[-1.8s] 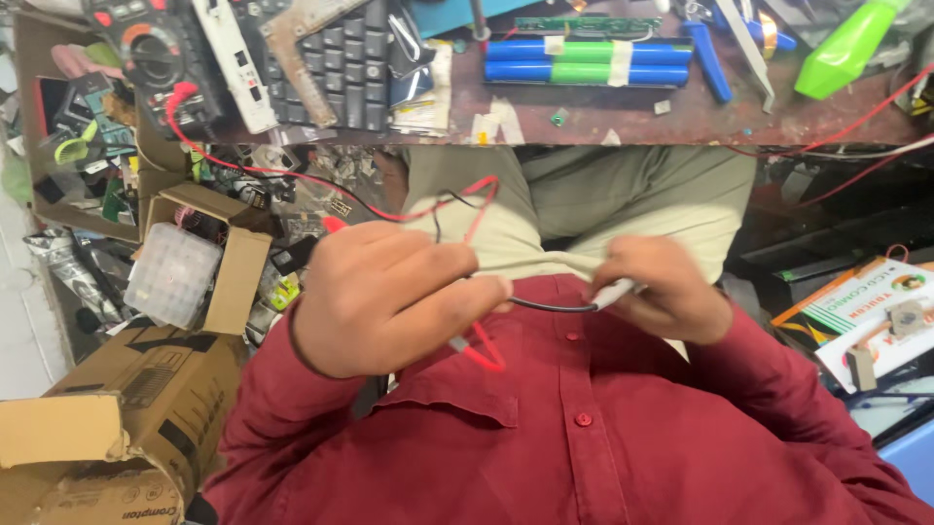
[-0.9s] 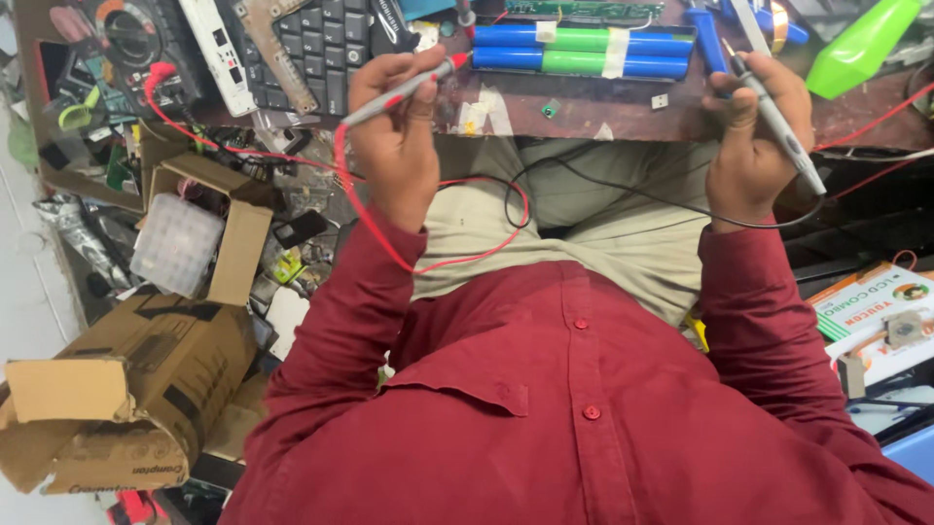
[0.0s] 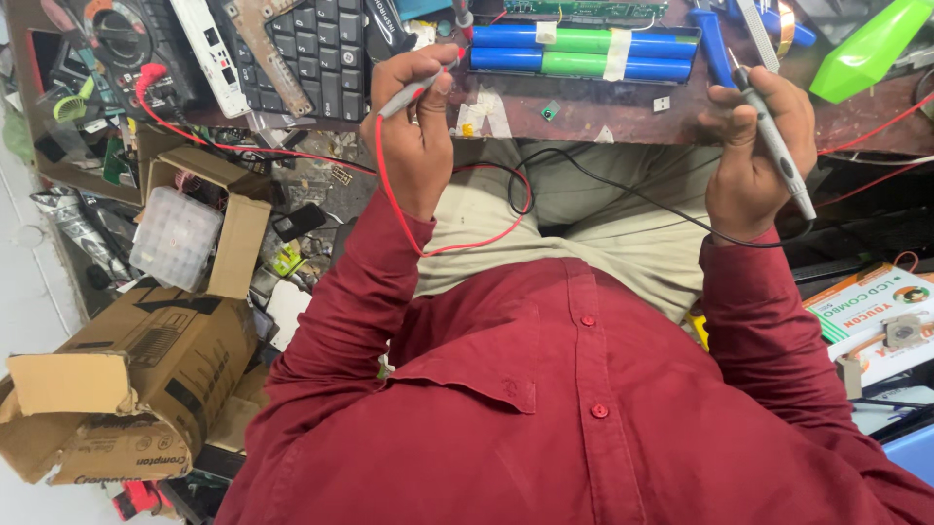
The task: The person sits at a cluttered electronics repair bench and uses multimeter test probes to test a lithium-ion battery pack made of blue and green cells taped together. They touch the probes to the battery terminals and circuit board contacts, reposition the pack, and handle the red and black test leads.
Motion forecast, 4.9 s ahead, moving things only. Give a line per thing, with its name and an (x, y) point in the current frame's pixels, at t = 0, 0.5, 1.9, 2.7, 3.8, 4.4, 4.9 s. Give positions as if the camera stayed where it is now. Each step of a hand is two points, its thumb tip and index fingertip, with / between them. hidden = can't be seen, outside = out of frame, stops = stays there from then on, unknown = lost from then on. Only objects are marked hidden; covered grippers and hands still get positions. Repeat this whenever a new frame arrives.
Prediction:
red-tipped multimeter probe with red lead: (416, 90) (413, 104) (461, 73) (455, 77) (393, 161) (359, 72) (356, 91)
black-tipped multimeter probe with black lead: (773, 141) (759, 142) (784, 95) (787, 100) (730, 145) (718, 147) (722, 145)
black keyboard piece: (312, 58) (312, 58) (312, 58) (312, 58) (305, 50) (334, 16) (345, 32)
metal plate with rusty bracket: (263, 32) (263, 32) (263, 32) (263, 32) (235, 14) outside outside
left hand: (443, 73)/(432, 65) (447, 76)/(437, 74) (476, 68)/(468, 42) (475, 66)/(463, 52) (402, 137)/(368, 117) (366, 72)/(332, 46) (378, 95)/(333, 62)
right hand: (743, 110)/(750, 77) (727, 99)/(731, 74) (733, 57)/(722, 53) (736, 62)/(725, 55) (725, 82)/(717, 62) (712, 90)/(711, 73) (714, 92)/(716, 73)

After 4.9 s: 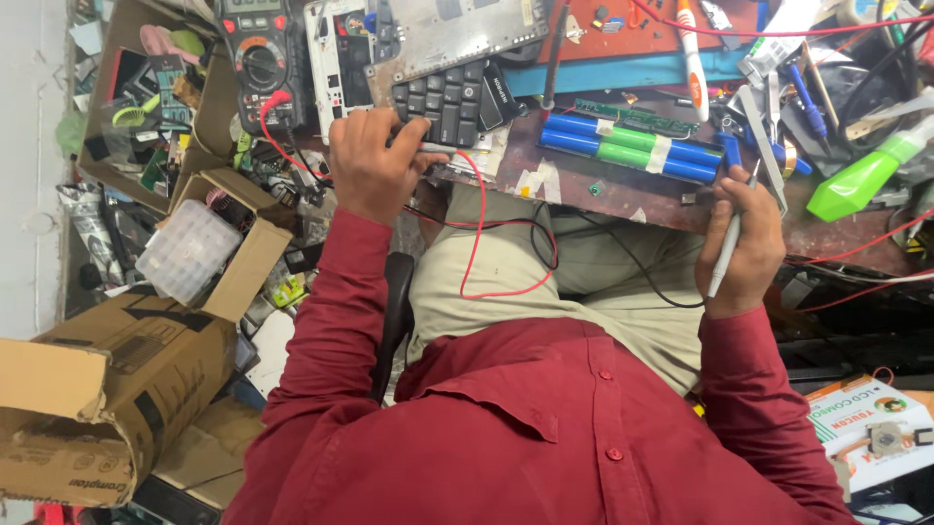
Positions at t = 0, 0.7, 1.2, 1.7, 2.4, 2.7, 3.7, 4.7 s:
red-tipped multimeter probe with red lead: (433, 147) (442, 110) (442, 163) (556, 179) (571, 171) (576, 175) (574, 177) (570, 181)
black-tipped multimeter probe with black lead: (728, 245) (728, 250) (741, 255) (727, 265) (721, 251) (698, 243) (700, 239) (659, 244)
black keyboard piece: (441, 102) (434, 63) stops
metal plate with rusty bracket: (430, 41) (418, 19) (415, 37) stops
left hand: (450, 153)/(422, 122) (440, 90)/(426, 88) (449, 121)/(436, 114) (592, 174)/(584, 161) (606, 167)/(594, 157) (610, 170)/(598, 162) (604, 171)/(594, 163) (602, 173)/(595, 162)
right hand: (724, 202)/(727, 188) (726, 205)/(728, 187) (734, 213)/(758, 179) (707, 228)/(719, 189) (680, 208)/(688, 189) (660, 206)/(671, 191) (665, 203)/(673, 189) (642, 202)/(654, 182)

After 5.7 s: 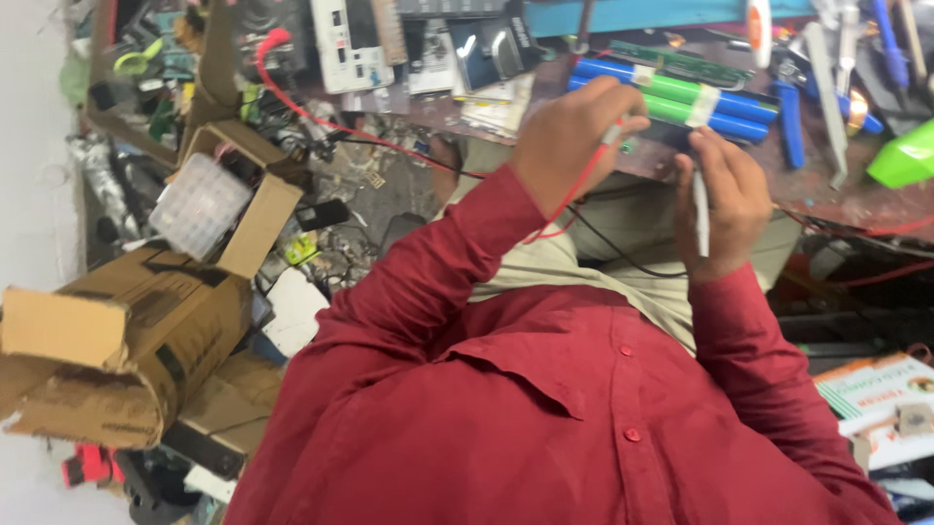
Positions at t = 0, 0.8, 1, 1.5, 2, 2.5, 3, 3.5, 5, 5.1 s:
red-tipped multimeter probe with red lead: (613, 134) (611, 154) (625, 156) (653, 182) (645, 179) (648, 181) (660, 185) (658, 177) (614, 90) (614, 89)
black-tipped multimeter probe with black lead: (700, 204) (685, 208) (691, 209) (765, 235) (769, 234) (767, 236) (770, 237) (771, 236) (845, 190) (846, 184)
left hand: (642, 123)/(636, 115) (644, 146)/(636, 126) (655, 157)/(654, 140) (654, 177)/(678, 169) (658, 178)/(672, 167) (655, 183)/(671, 170) (657, 187)/(682, 172) (658, 178)/(684, 165) (643, 86)/(626, 81) (643, 86)/(626, 79)
right hand: (685, 154)/(696, 140) (676, 164)/(690, 140) (679, 167)/(691, 143) (744, 190)/(754, 170) (747, 188)/(759, 167) (747, 190)/(758, 169) (749, 189)/(762, 169) (750, 189)/(762, 169) (814, 146)/(809, 126) (811, 140)/(801, 124)

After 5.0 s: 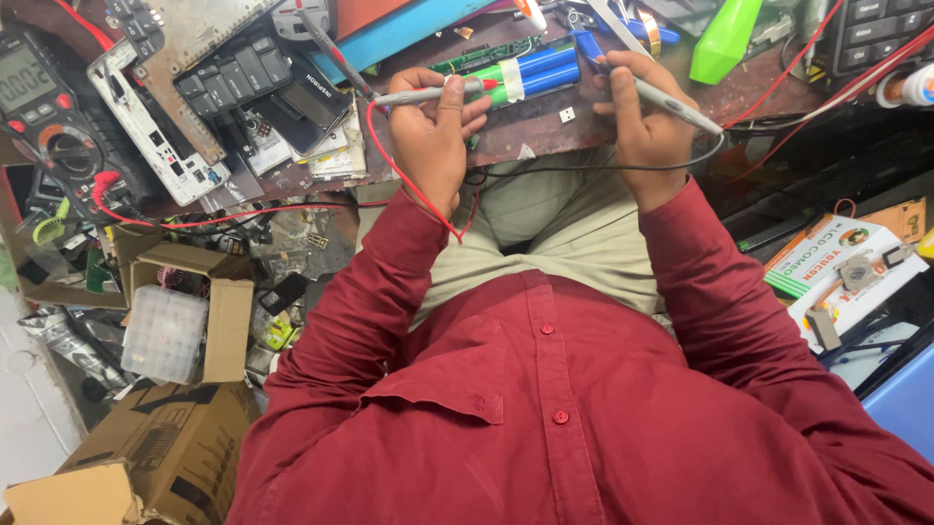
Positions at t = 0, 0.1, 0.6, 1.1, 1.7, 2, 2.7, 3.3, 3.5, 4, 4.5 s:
red-tipped multimeter probe with red lead: (433, 93) (433, 93) (432, 93) (450, 78) (450, 76) (450, 75) (438, 67) (439, 77) (425, 163) (470, 271) hidden
black-tipped multimeter probe with black lead: (665, 101) (664, 95) (655, 87) (622, 48) (612, 50) (612, 49) (603, 60) (605, 116) (577, 161) (486, 249) hidden
blue and green battery pack: (489, 85) (489, 85) (489, 85) (489, 85) (489, 85) (489, 85) (489, 85) (489, 85) (489, 85) (489, 85) (463, 81)
left hand: (454, 80)/(441, 80) (454, 80)/(440, 79) (457, 76)/(444, 77) (477, 56)/(461, 52) (476, 57)/(466, 58) (475, 56)/(465, 57) (471, 46)/(457, 47) (466, 75)/(454, 64) (453, 148)/(439, 139) (460, 253)/(452, 250) (424, 285)/(421, 288)
right hand: (619, 73)/(611, 56) (615, 70)/(604, 58) (604, 62)/(594, 55) (586, 50)/(587, 53) (586, 53)/(585, 52) (583, 51)/(584, 51) (577, 47)/(579, 46) (570, 81)/(572, 60) (552, 136)/(549, 109) (526, 159)/(507, 141) (513, 96)/(523, 99)

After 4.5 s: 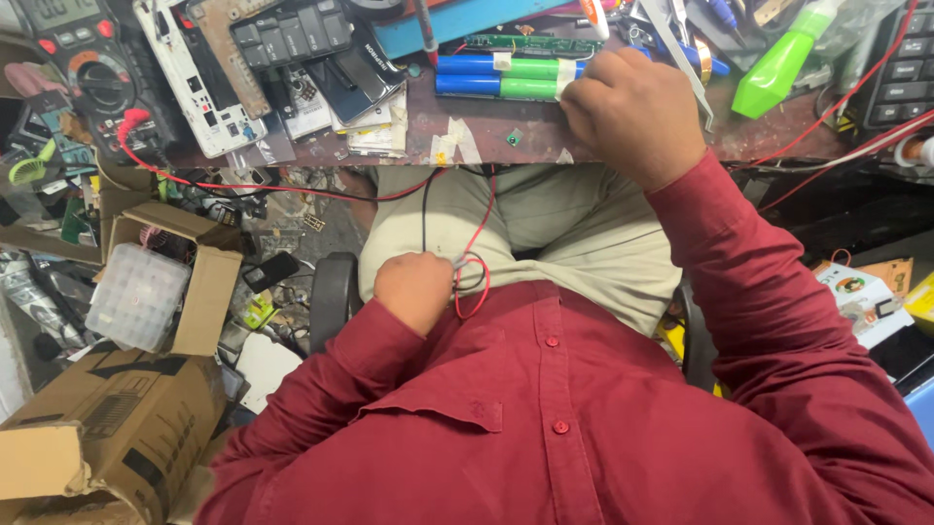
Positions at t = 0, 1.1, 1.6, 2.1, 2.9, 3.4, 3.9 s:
straight metal tweezers: hidden hidden hidden hidden (671, 88) (639, 120) (656, 123)
left hand: (440, 278)/(436, 281) (521, 138)/(518, 141) (548, 105)/(532, 103) (536, 100)/(530, 105) (534, 95)/(530, 89) (534, 92)/(529, 91) (563, 105)/(549, 103)
right hand: (571, 101)/(580, 105) (566, 95)/(575, 91) (682, 33)/(687, 30) (684, 16)/(690, 26) (600, 94)/(625, 78) (590, 93)/(610, 91) (607, 94)/(630, 89)

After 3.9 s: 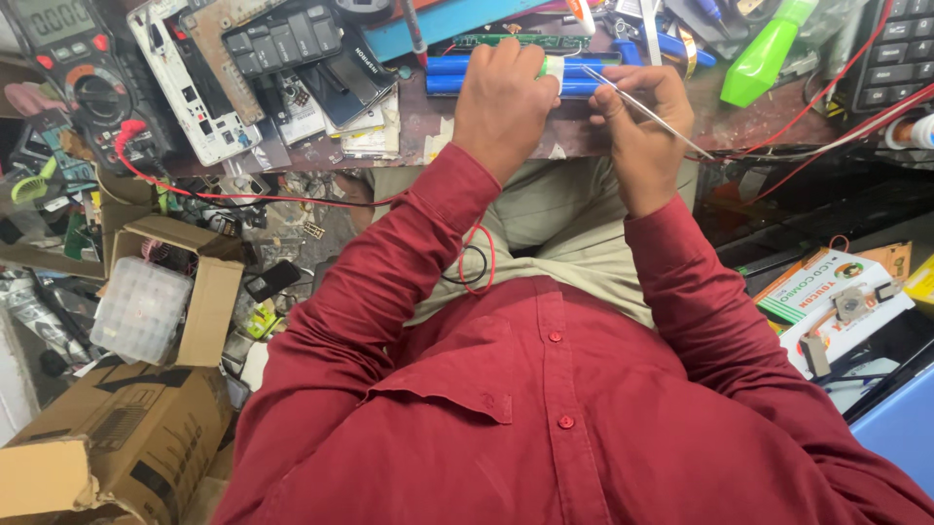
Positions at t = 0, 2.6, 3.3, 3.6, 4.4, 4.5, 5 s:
straight metal tweezers: (649, 114) (641, 135) (639, 134) (638, 136) (616, 159) (602, 139) (609, 118)
short piece of masking tape: hidden hidden (491, 42) (498, 55) (470, 59) (479, 57) (492, 46)
left hand: (556, 100)/(543, 98) (500, 17)/(490, 2) (486, 64)/(484, 53) (494, 69)/(485, 49) (477, 80)/(474, 60) (477, 71)/(475, 53) (466, 59)/(487, 36)
right hand: (600, 87)/(622, 81) (605, 94)/(625, 98) (606, 97)/(626, 101) (604, 98)/(624, 103) (595, 124)/(596, 109) (581, 110)/(583, 95) (588, 99)/(594, 82)

